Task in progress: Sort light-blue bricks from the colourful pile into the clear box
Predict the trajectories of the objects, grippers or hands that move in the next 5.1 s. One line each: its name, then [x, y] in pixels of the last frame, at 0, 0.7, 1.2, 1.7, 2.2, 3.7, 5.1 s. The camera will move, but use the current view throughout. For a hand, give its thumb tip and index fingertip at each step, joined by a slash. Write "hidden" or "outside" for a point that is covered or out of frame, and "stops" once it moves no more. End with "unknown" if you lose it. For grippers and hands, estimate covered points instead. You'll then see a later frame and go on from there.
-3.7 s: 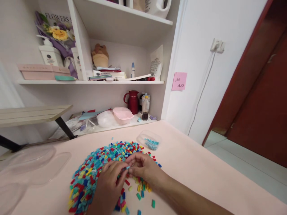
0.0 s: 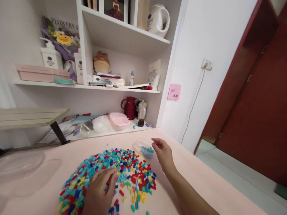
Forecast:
left hand: [116, 176]/[117, 171] [114, 174]/[118, 172] [115, 175]/[120, 173] [115, 175]/[121, 174] [115, 176]/[121, 175] [115, 177]/[122, 175] [122, 179]/[124, 176]
right hand: [153, 144]/[152, 140] [130, 175]/[125, 177] [129, 179]/[125, 177] [131, 181]/[126, 181] [128, 185]/[126, 184] [126, 186]/[123, 182] [124, 177]/[126, 176]

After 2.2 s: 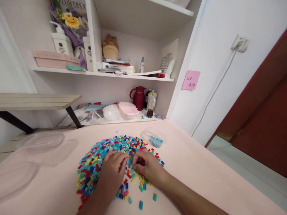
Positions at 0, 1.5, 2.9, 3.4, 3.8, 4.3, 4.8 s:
left hand: [125, 158]/[130, 158] [125, 159]/[131, 158] [131, 161]/[133, 159] [128, 160]/[131, 159] [129, 160]/[131, 160] [128, 160]/[131, 157] [126, 159]/[129, 157]
right hand: [137, 167]/[134, 166] [134, 168]/[132, 164] [133, 160]/[135, 159] [132, 160]/[132, 159] [134, 161]/[131, 160] [144, 146]/[142, 146] [162, 133]/[161, 129]

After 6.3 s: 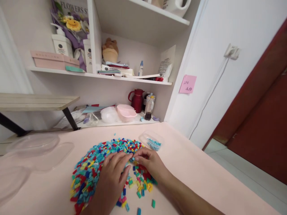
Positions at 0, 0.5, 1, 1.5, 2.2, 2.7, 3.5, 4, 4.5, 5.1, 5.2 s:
light-blue brick: [133, 158] [130, 165] [130, 163] [130, 163] [156, 135] hidden hidden hidden hidden hidden hidden
left hand: [127, 164]/[132, 155] [128, 166]/[132, 162] [127, 164]/[130, 164] [128, 164]/[130, 164] [124, 163]/[128, 160] [123, 162]/[127, 159] [123, 161]/[128, 160] [122, 161]/[128, 160] [125, 164]/[130, 158] stops
right hand: [134, 157]/[134, 160] [132, 164]/[131, 166] [132, 163]/[129, 166] [132, 164]/[130, 165] [157, 137]/[155, 136] [157, 138]/[155, 136] [130, 173]/[126, 173] [131, 176]/[126, 175] [133, 160]/[131, 160] [133, 162]/[129, 165] [133, 163]/[129, 165]

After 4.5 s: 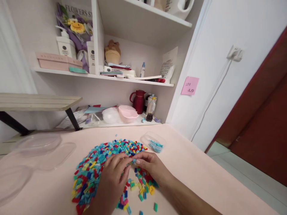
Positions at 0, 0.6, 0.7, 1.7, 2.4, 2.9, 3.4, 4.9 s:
light-blue brick: [134, 161] [133, 164] [133, 164] [132, 162] [133, 164] [145, 146] hidden hidden
left hand: [127, 165]/[132, 159] [128, 166]/[133, 161] [129, 166]/[133, 161] [129, 165]/[131, 163] [130, 167]/[133, 168] [127, 167]/[132, 165] [127, 164]/[130, 163] [126, 164]/[131, 158]
right hand: [135, 162]/[133, 161] [135, 164]/[131, 167] [135, 164]/[131, 166] [134, 167]/[131, 162] [133, 165]/[131, 165] [146, 147]/[145, 146] [163, 137]/[163, 134] [135, 164]/[135, 164]

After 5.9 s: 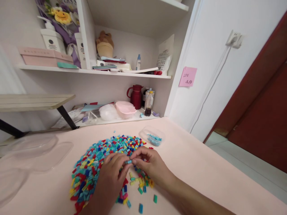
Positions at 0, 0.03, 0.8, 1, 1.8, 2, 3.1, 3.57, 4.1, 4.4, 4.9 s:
left hand: [129, 163]/[130, 161] [129, 163]/[130, 161] [127, 163]/[130, 163] [128, 164]/[130, 164] [127, 163]/[130, 164] [127, 162]/[130, 162] [118, 157]/[122, 154] [117, 156]/[122, 154] [118, 157]/[122, 154] stops
right hand: [131, 161]/[132, 160] [132, 161]/[132, 160] [129, 165]/[131, 161] [130, 164]/[133, 163] [130, 165]/[132, 161] [131, 164]/[133, 161] [141, 153]/[134, 151] [138, 162]/[130, 159] [136, 172]/[129, 167] [136, 171]/[128, 167] [135, 165]/[132, 165]

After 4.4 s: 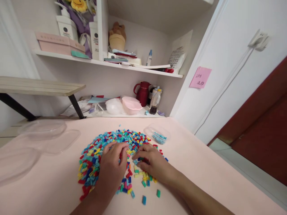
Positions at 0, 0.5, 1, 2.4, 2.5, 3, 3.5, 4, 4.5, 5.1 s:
light-blue brick: [136, 162] [137, 157] [138, 152] [136, 151] [138, 152] [138, 152] [166, 126] hidden hidden hidden
left hand: [125, 148]/[129, 147] [127, 149]/[131, 147] [134, 154]/[138, 149] [134, 154]/[135, 155] [135, 154]/[136, 155] [134, 153]/[136, 151] [132, 153]/[135, 150] [130, 151]/[133, 149] [130, 152]/[134, 150] [135, 155]/[140, 147]
right hand: [140, 165]/[132, 160] [140, 159]/[137, 158] [139, 151]/[139, 156] [139, 154]/[137, 150] [139, 155]/[136, 149] [140, 152]/[139, 152] [167, 127]/[166, 128] [157, 135]/[153, 135] [139, 163]/[134, 160] [140, 150]/[139, 151]

